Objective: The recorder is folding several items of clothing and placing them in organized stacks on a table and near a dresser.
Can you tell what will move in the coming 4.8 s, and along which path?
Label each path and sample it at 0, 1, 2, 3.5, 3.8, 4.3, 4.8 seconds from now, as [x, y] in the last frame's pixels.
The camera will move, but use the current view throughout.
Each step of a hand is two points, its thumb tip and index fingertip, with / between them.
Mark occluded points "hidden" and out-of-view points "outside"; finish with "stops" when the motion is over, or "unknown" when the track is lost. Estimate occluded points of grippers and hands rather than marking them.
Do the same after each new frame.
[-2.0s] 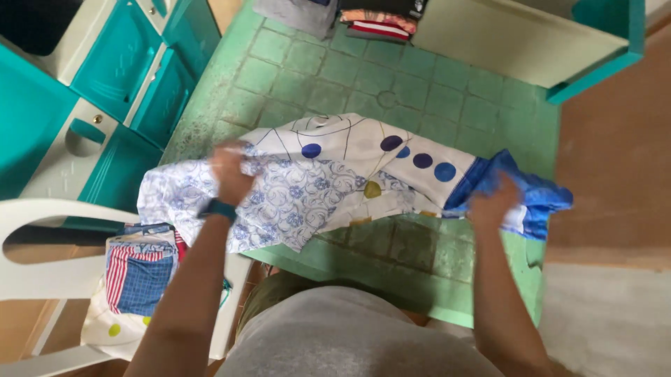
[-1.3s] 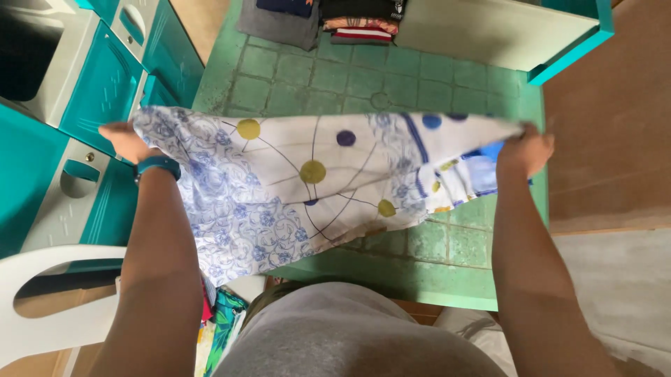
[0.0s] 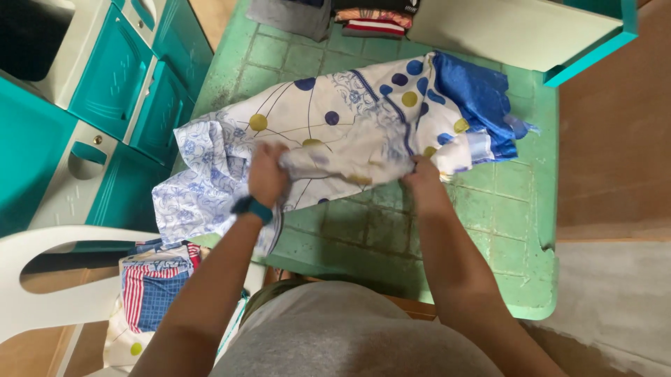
blue and white polka-dot curtain: [335, 147] [344, 114] [354, 126] [366, 172] [368, 183] [364, 173] [375, 176]
left hand: [280, 167]/[285, 151] [207, 15]/outside [307, 177]/[298, 179] [256, 136]/[239, 117] [252, 127]/[224, 120] [227, 129]/[212, 134] [246, 98]/[249, 97]
right hand: [440, 140]/[435, 136] [477, 30]/[457, 21] [409, 195]/[447, 190] [486, 216]/[494, 209] [502, 201]/[521, 203] [536, 153]/[512, 159] [554, 162]/[536, 170]

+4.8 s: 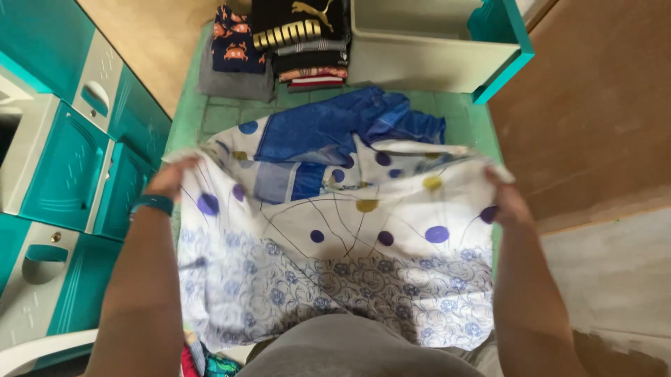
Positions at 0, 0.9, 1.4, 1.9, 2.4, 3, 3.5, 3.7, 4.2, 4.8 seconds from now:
blue and white polka-dot curtain: [335, 209] [347, 197] [352, 185] [347, 165] [348, 179] [348, 202] [334, 225] [326, 219] [320, 220] [339, 206]
left hand: [198, 161]/[201, 158] [175, 168]/[191, 171] [130, 46]/[122, 42] [177, 203]/[169, 199] [145, 184]/[152, 182] [139, 233]/[121, 237] [245, 196]/[237, 179] [301, 208]/[298, 184] [244, 174]/[231, 144] [275, 127]/[270, 107]
right hand: [488, 167]/[476, 176] [520, 207]/[512, 209] [601, 87]/[588, 81] [525, 206]/[527, 198] [612, 192]/[591, 183] [597, 256]/[597, 274] [435, 211]/[444, 198] [341, 208]/[348, 188] [473, 206]/[508, 196] [497, 138]/[525, 135]

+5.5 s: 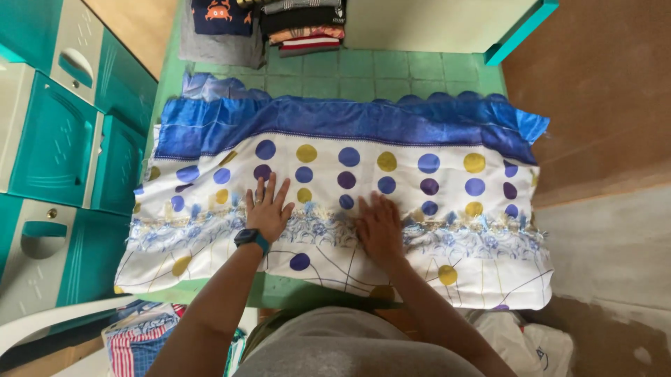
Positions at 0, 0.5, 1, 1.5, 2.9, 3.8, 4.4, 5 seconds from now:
blue and white polka-dot curtain: [341, 194] [333, 207] [329, 227] [334, 223] [421, 177] [421, 142] [383, 154] [401, 82]
left hand: [292, 204]/[287, 179] [328, 296]/[324, 268] [325, 309]/[322, 303] [311, 290]/[303, 296] [274, 69]/[272, 56] outside [267, 241]/[253, 226] [218, 169]/[222, 161]
right hand: [358, 219]/[362, 197] [369, 182]/[373, 159] [360, 143]/[364, 114] [360, 157]/[364, 127] [606, 18]/[596, 10] outside [479, 237]/[481, 229] [543, 167]/[534, 156]

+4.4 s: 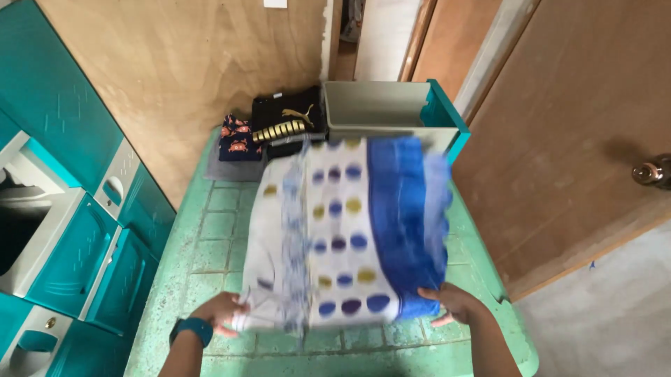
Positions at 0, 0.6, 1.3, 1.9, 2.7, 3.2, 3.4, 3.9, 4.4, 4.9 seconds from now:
blue and white polka-dot curtain: [346, 236] [345, 181] [340, 271] [332, 273] [336, 234] [316, 276] [316, 271] [282, 285] [279, 296] [245, 296]
left hand: [252, 307]/[241, 299] [226, 235]/[228, 232] [239, 344]/[235, 337] [240, 323]/[232, 324] [260, 256]/[232, 247] [238, 336]/[216, 339] [246, 328]/[225, 334] [273, 305]/[260, 297] [314, 318]/[307, 287] [225, 268]/[237, 275]
right hand: [418, 290]/[425, 290] [432, 224]/[433, 222] [425, 313]/[430, 320] [418, 325]/[431, 321] [302, 263]/[304, 244] [410, 280]/[442, 278] [399, 272]/[403, 274] [320, 312]/[313, 297] [342, 302]/[348, 289] [235, 329]/[234, 298]

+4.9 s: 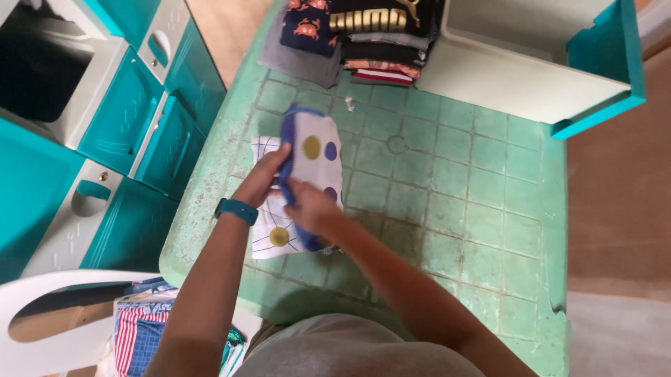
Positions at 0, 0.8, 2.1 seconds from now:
blue and white polka-dot curtain: [301, 180] [293, 197] [267, 139]
left hand: [285, 146]/[294, 156] [300, 216]/[272, 194] [210, 179]/[206, 170]
right hand: [288, 210]/[289, 179] [263, 184]/[252, 165] [297, 171]/[303, 153]

